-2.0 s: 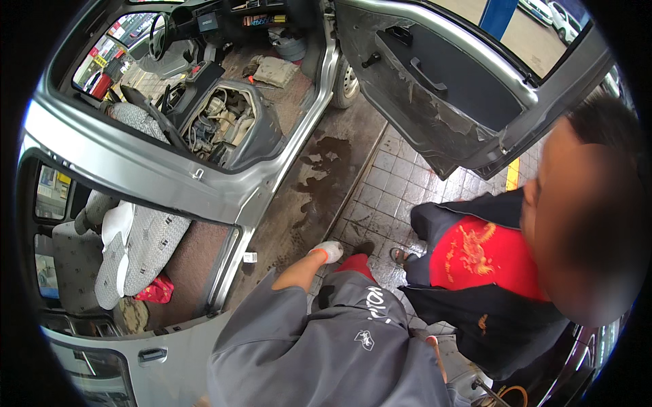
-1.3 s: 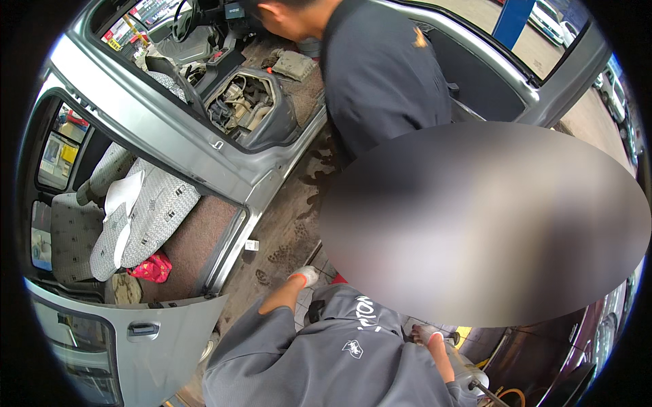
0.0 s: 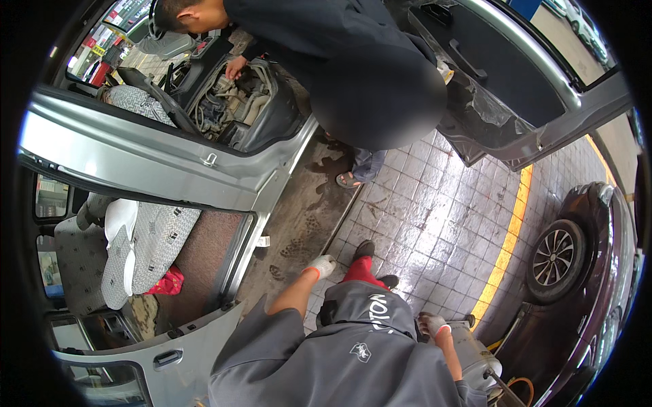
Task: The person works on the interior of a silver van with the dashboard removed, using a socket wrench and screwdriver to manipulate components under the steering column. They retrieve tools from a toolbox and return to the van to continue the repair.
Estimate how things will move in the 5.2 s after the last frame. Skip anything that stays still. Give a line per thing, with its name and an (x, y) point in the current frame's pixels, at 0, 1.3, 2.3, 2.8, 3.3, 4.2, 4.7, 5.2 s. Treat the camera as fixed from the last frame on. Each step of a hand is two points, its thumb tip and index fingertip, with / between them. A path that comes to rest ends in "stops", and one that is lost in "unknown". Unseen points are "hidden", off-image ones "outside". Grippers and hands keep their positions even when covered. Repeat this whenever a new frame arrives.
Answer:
left hand: (335, 263)/(333, 261) (335, 251)/(333, 250) (318, 229)/(311, 226) (399, 247)/(395, 243) (462, 237)/(457, 233) (560, 169)/(554, 167) (518, 149)/(512, 153) (526, 91)/(521, 93)
right hand: (420, 321)/(416, 321) (420, 316)/(416, 313) (433, 312)/(432, 307) (469, 303)/(467, 297) (498, 271)/(486, 277) (543, 239)/(539, 243) (562, 152)/(559, 155) (565, 108)/(563, 118)

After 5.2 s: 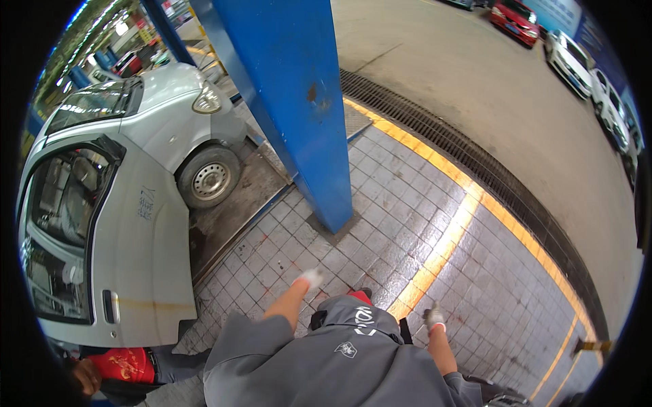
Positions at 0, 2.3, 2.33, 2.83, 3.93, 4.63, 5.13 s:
left hand: (334, 274)/(330, 273) (387, 94)/(390, 100) (384, 90)/(387, 97) (360, 21)/(359, 25) (312, 22)/(311, 26) (299, 20)/(300, 23) (275, 16)/(275, 19)
right hand: (443, 302)/(431, 314) (408, 56)/(410, 62) (407, 55)/(410, 62) (399, 40)/(401, 44) (337, 16)/(340, 18) (303, 6)/(307, 10) (291, 7)/(293, 9)

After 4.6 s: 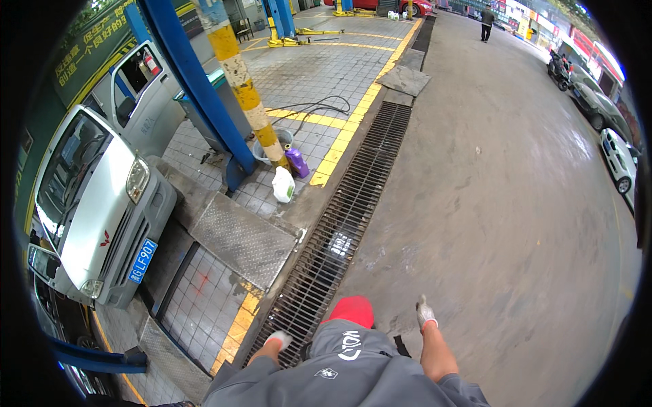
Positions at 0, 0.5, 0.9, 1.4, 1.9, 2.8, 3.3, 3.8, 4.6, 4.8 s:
left hand: (292, 338)/(287, 339) (367, 213)/(361, 219) (441, 112)/(438, 115) (396, 148)/(393, 154) (409, 57)/(407, 61) (354, 20)/(352, 22) (413, 23)/(412, 25) (399, 32)/(398, 35) (395, 16)/(395, 18) (399, 13)/(398, 14)
right hand: (420, 297)/(418, 307) (449, 222)/(450, 229) (476, 172)/(478, 179) (453, 116)/(453, 120) (448, 84)/(448, 86) (420, 53)/(420, 56) (428, 39)/(429, 42) (424, 34)/(425, 38) (422, 23)/(423, 26) (422, 25)/(423, 27)

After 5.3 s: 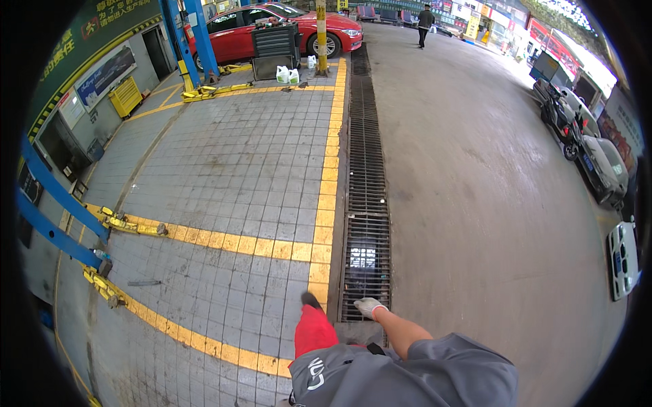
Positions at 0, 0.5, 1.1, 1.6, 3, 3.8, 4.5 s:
left hand: (290, 390)/(290, 394) (252, 209)/(251, 212) (259, 172)/(257, 178) (252, 123)/(251, 128) (242, 61)/(241, 63) (266, 36)/(267, 38) (268, 37)/(269, 38)
right hand: (355, 304)/(357, 307) (342, 203)/(346, 210) (311, 129)/(317, 136) (300, 98)/(304, 102) (278, 59)/(280, 61) (289, 54)/(287, 54) (282, 51)/(280, 52)

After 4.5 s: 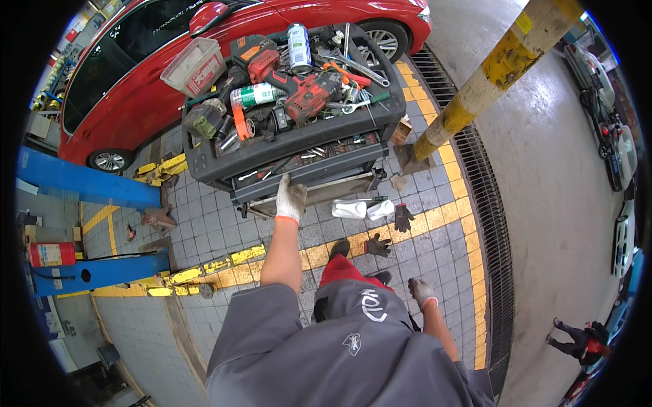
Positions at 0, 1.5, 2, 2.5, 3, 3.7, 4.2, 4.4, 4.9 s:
black tool drawer with socket set: (309, 163) (324, 216) stops
small ratchet wrench with dark handle: hidden (277, 257) (279, 254) (345, 254) (390, 242) (373, 234) (370, 234) (387, 251) (423, 301)
chrome deep socket: hidden (279, 224) (279, 224) (279, 224) (279, 224) (302, 214) (351, 224) (376, 242) (423, 295)
left hand: (284, 174)/(290, 178) (286, 272)/(284, 263) (288, 269)/(285, 262) (337, 271)/(340, 257) (282, 226)/(279, 213) (293, 214)/(290, 204) (344, 220)/(350, 212) (369, 236)/(374, 234) (429, 278)/(424, 284)
right hand: (413, 279)/(409, 285) (421, 263)/(417, 267) (438, 230)/(432, 226) (364, 239)/(351, 245) (389, 242)/(387, 241) (377, 238)/(368, 230) (377, 232)/(358, 218) (393, 250)/(379, 237) (433, 317)/(431, 292)

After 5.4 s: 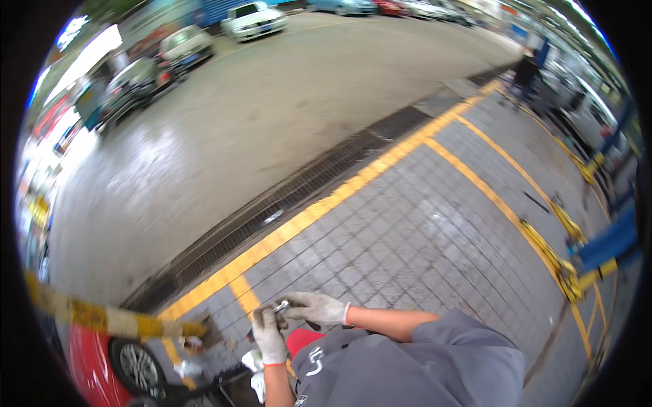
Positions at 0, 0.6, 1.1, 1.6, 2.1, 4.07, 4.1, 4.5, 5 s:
small ratchet wrench with dark handle: (279, 308) (348, 175) (417, 101) (435, 71) (450, 64) (464, 41) (464, 41) (475, 41) (481, 41)
chrome deep socket: (277, 308) (347, 172) (414, 100) (437, 78) (450, 66) (463, 40) (463, 40) (474, 42) (479, 39)
left hand: (268, 308)/(272, 307) (341, 168)/(345, 175) (412, 98)/(411, 100) (430, 75)/(429, 77) (447, 60)/(446, 63) (462, 40)/(462, 42) (462, 41)/(462, 42) (473, 40)/(473, 42) (478, 40)/(477, 41)
right hand: (288, 312)/(281, 303) (353, 175)/(351, 170) (423, 98)/(421, 99) (439, 69)/(434, 73) (450, 67)/(449, 70) (467, 40)/(465, 41) (467, 41)/(466, 42) (475, 41)/(473, 43) (482, 38)/(480, 39)

